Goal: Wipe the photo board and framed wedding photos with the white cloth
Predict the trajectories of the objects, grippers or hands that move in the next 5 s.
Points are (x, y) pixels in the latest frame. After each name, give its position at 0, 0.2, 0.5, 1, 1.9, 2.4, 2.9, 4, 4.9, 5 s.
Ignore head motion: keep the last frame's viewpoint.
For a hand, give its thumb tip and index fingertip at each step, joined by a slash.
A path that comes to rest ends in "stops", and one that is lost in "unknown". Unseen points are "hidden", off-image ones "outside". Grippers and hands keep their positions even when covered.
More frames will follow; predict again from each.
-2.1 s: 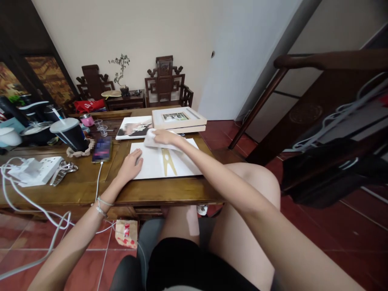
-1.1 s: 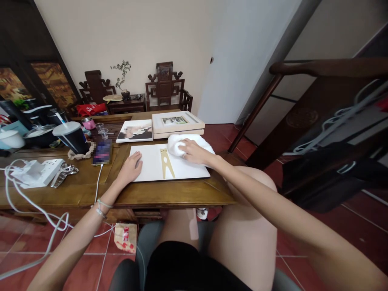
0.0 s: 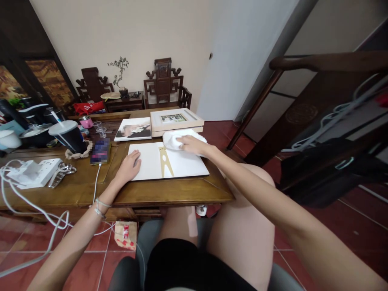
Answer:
white cloth: (180, 140) (191, 157) (193, 167) (176, 147) (166, 148) (161, 167) (147, 163) hidden (185, 152) (179, 142)
left hand: (140, 160)/(144, 154) (140, 160)/(144, 154) (140, 160)/(144, 155) (140, 159)/(143, 152) (139, 159)/(142, 153) (139, 160)/(144, 153) (120, 146)/(129, 142) (140, 160)/(143, 154) stops
right hand: (183, 149)/(177, 150) (194, 175)/(186, 176) (206, 176)/(201, 179) (168, 159)/(160, 156) (152, 159)/(146, 153) (163, 173)/(159, 177) (142, 179)/(133, 178) unknown

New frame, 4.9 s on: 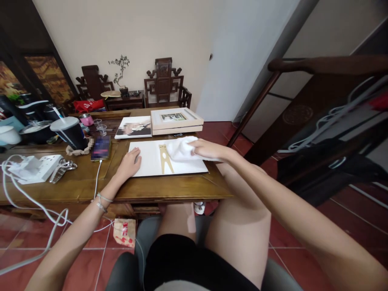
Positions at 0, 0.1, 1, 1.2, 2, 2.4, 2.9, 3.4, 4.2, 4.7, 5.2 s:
white cloth: (185, 150) (179, 140) (181, 143) (184, 140) (176, 144) (174, 168) (165, 144) (161, 159) (160, 161) (143, 141) (180, 139)
right hand: (192, 151)/(187, 154) (184, 143)/(178, 145) (186, 146)/(180, 149) (180, 150)/(174, 149) (168, 149)/(162, 149) (176, 182)/(167, 185) (152, 158)/(144, 155) (162, 165)/(159, 169) (166, 168)/(162, 173) (131, 144)/(132, 140) (178, 139)/(175, 141)

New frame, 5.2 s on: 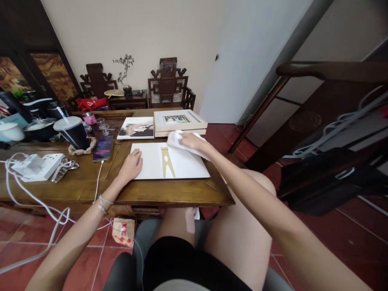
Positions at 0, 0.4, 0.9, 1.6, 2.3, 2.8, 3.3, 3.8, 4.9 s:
white cloth: (183, 142) (198, 162) (194, 150) (194, 150) (196, 155) (190, 146) (195, 153) (179, 173) (147, 145)
right hand: (181, 141)/(177, 143) (204, 181)/(193, 183) (191, 164)/(182, 164) (193, 165)/(184, 166) (196, 174)/(183, 174) (187, 158)/(178, 158) (193, 163)/(182, 165) (179, 192)/(167, 191) (136, 145)/(137, 145)

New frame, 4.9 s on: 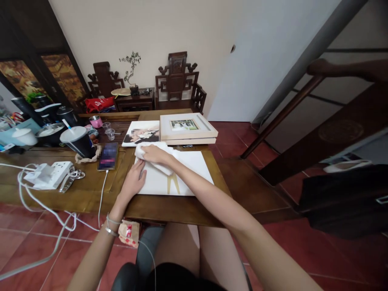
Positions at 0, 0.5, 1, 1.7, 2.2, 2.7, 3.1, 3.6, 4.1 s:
white cloth: (152, 155) (194, 156) (203, 175) (211, 192) (199, 161) (203, 177) (200, 162) (200, 170) (188, 191)
right hand: (141, 156)/(141, 155) (190, 160)/(184, 163) (205, 179)/(197, 181) (216, 213)/(205, 213) (194, 175)/(188, 176) (205, 187)/(202, 189) (196, 177)/(193, 179) (197, 171)/(193, 176) (187, 212)/(176, 211)

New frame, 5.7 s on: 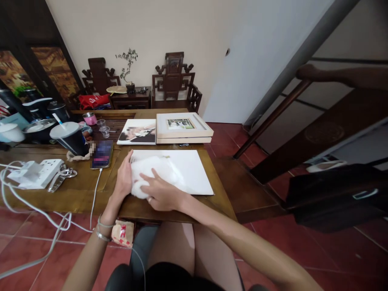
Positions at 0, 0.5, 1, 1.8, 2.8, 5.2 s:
white cloth: (155, 175) (151, 155) (188, 152) (191, 156) (173, 175) hidden
left hand: (130, 162)/(134, 152) (142, 170)/(144, 161) (142, 171)/(143, 162) (142, 170)/(142, 162) (139, 169)/(143, 162) (139, 195)/(130, 176)
right hand: (151, 198)/(144, 198) (143, 155)/(141, 158) (180, 152)/(177, 154) (179, 164)/(173, 166) (168, 196)/(159, 195) unknown

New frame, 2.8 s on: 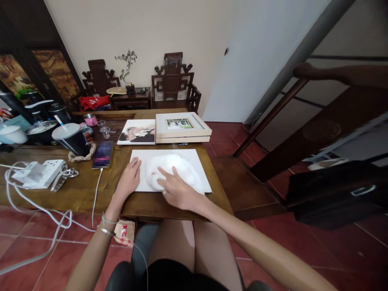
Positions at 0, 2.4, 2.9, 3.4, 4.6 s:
white cloth: (172, 174) hidden (218, 217) hidden (201, 186)
dark wedding photo board with white back and stand: (168, 171) hidden (173, 192) (147, 197) (132, 180)
left hand: (139, 168)/(143, 161) (138, 192)/(130, 175) (157, 219)/(158, 202) (126, 226)/(132, 222) (125, 198)/(123, 191)

